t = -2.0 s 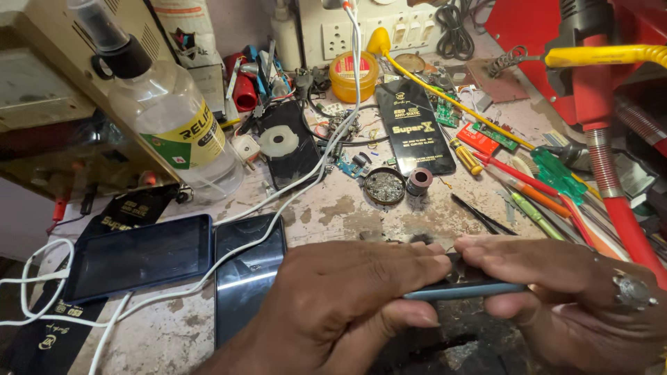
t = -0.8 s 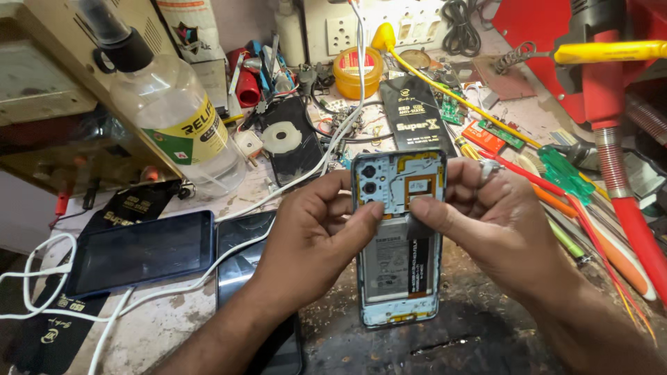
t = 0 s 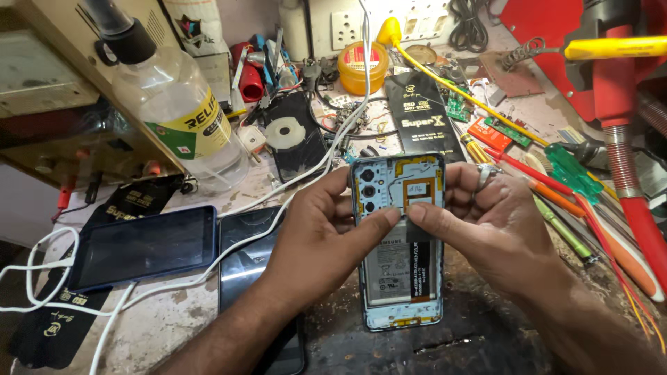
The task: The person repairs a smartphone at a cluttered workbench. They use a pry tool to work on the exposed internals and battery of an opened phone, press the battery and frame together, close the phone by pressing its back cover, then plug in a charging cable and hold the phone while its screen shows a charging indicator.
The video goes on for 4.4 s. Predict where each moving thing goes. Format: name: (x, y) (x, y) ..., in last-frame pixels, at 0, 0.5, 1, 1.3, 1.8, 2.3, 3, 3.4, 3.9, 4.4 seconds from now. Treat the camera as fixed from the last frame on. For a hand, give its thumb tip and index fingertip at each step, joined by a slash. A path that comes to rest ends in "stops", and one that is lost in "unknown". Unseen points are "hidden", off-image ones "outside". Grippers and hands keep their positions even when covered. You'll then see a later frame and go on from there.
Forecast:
light blue smartphone with exposed battery: (400, 242) (395, 241) (392, 241) (390, 237) (389, 230) (400, 220) (415, 248) (420, 249) (426, 252) (446, 254)
left hand: (391, 217)/(392, 187) (393, 213)/(387, 188) (380, 203)/(379, 174) (375, 200)/(374, 175) (374, 201)/(372, 179) (393, 238)/(385, 200) (395, 261)/(390, 240) (397, 261)/(392, 240) (404, 265)/(403, 241) (405, 263)/(404, 241)
right hand: (420, 212)/(415, 188) (428, 206)/(414, 189) (436, 200)/(410, 193) (440, 199)/(409, 201) (432, 198)/(406, 199) (434, 237)/(435, 205) (427, 266)/(429, 236) (432, 275)/(436, 233) (453, 269)/(455, 244) (515, 274)/(512, 246)

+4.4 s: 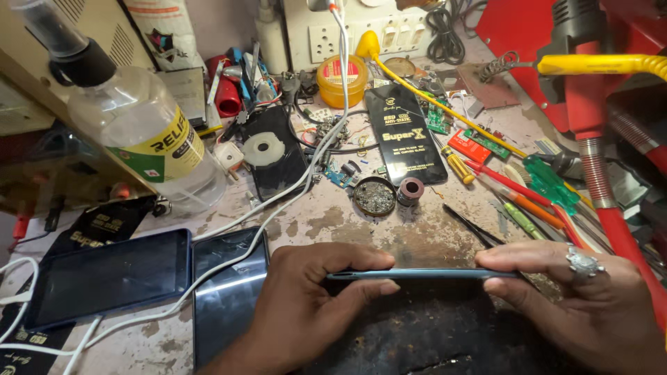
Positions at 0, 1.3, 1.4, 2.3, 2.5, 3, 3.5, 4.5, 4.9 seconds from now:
light blue smartphone with exposed battery: (429, 274) (446, 303) (444, 298) (424, 286) (428, 298) (440, 325) (436, 336) (430, 326) (428, 295)
left hand: (387, 288)/(386, 264) (370, 298)/(401, 264) (372, 290)/(401, 258) (402, 302)/(417, 267) (408, 310)/(421, 279) (416, 332)/(424, 302) (430, 367)/(428, 317) (436, 341)/(430, 306) (424, 311)/(427, 280)
right hand: (499, 292)/(495, 263) (498, 311)/(498, 260) (504, 317)/(515, 245) (466, 307)/(475, 269) (471, 305)/(481, 271) (458, 334)/(441, 277) (476, 348)/(482, 316) (445, 329)/(444, 254) (469, 300)/(478, 278)

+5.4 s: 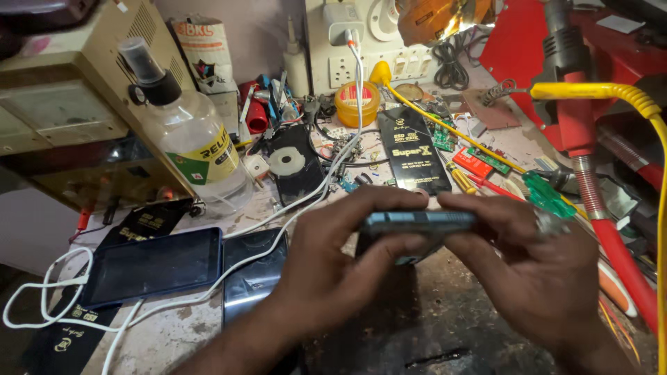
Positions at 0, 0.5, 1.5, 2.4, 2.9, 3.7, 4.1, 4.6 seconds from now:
light blue smartphone with exposed battery: (415, 227) (413, 255) (418, 245) (432, 262) (438, 263) (458, 264) (458, 266) (438, 247)
left hand: (415, 239)/(416, 209) (423, 199)/(420, 161) (425, 219)/(422, 192) (401, 268)/(392, 246) (403, 276)/(390, 257) (416, 308)/(402, 261) (420, 292)/(415, 257) (373, 234)/(377, 214)
right hand: (450, 241)/(453, 203) (469, 201)/(456, 171) (447, 234)/(437, 216) (433, 285)/(447, 248) (455, 291)/(471, 257) (505, 287)/(518, 274) (506, 282)/(514, 261) (502, 252)/(482, 233)

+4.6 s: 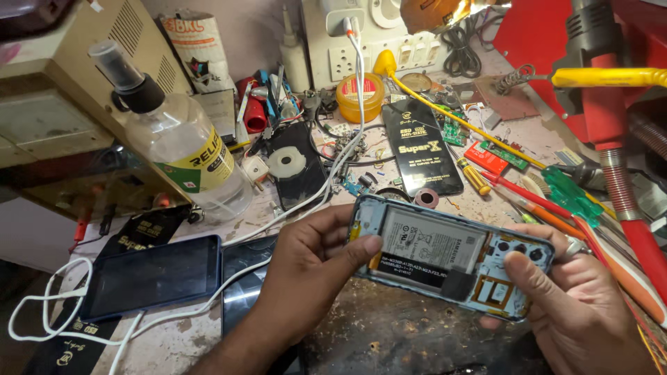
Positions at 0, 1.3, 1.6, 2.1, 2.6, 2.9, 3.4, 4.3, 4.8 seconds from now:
light blue smartphone with exposed battery: (448, 256) (445, 297) (448, 304) (440, 307) (446, 310) (442, 307) (442, 311) (432, 326) (432, 335)
left hand: (376, 245)/(380, 221) (405, 314)/(437, 298) (448, 339)/(448, 303) (463, 341)/(454, 307) (447, 330)/(445, 299) (442, 334)/(444, 299) (444, 328)/(452, 301) (462, 309)/(444, 235) (461, 323)/(454, 251)
right hand: (520, 260)/(497, 238) (484, 318)/(489, 286) (518, 339)/(521, 316) (480, 313)/(491, 294) (471, 321)/(479, 292) (468, 321)/(480, 296) (473, 309)/(485, 288) (535, 277)/(495, 250) (491, 285)/(475, 262)

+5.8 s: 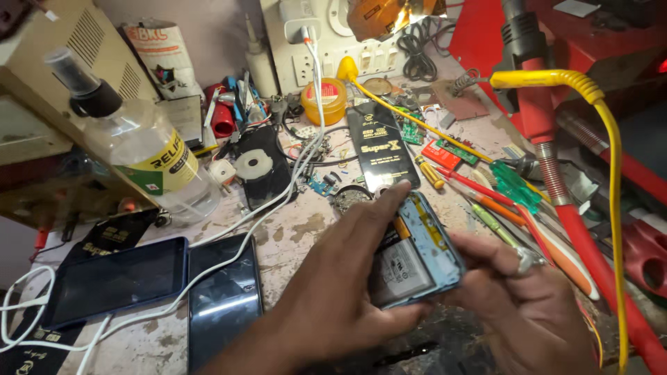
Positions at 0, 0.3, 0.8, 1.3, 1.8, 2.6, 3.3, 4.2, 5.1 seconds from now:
light blue smartphone with exposed battery: (401, 260) (413, 262) (428, 211) (405, 216) (377, 209) (351, 207) (345, 202) (339, 209) (352, 204)
left hand: (419, 313)/(403, 181) (403, 316)/(439, 191) (404, 228)/(408, 185) (411, 201)/(322, 155) (377, 201)/(334, 156) (360, 181)/(353, 169) (358, 183)/(334, 149) (331, 187)/(304, 160) (376, 221)/(345, 162)
right hand: (474, 281)/(449, 245) (458, 268)/(462, 232) (444, 236)/(456, 217) (435, 252)/(454, 245) (403, 270)/(427, 250) (394, 269)/(392, 213) (401, 286)/(394, 245) (365, 237)/(363, 172) (397, 282)/(422, 207)

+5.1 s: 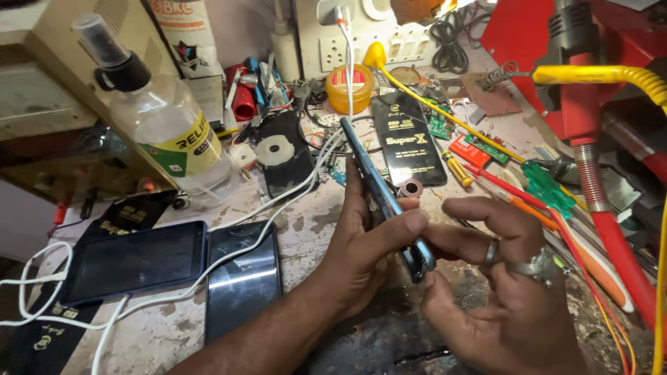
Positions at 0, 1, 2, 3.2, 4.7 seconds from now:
light blue smartphone with exposed battery: (386, 198) (400, 197) (394, 199) (406, 202) (374, 185)
left hand: (415, 217)/(376, 153) (436, 229)/(348, 163) (424, 216)/(359, 152) (426, 227)/(392, 159) (412, 195)/(318, 144)
right hand: (430, 282)/(464, 206) (465, 274)/(477, 216) (466, 277)/(501, 209) (458, 294)/(516, 246) (465, 252)/(488, 205)

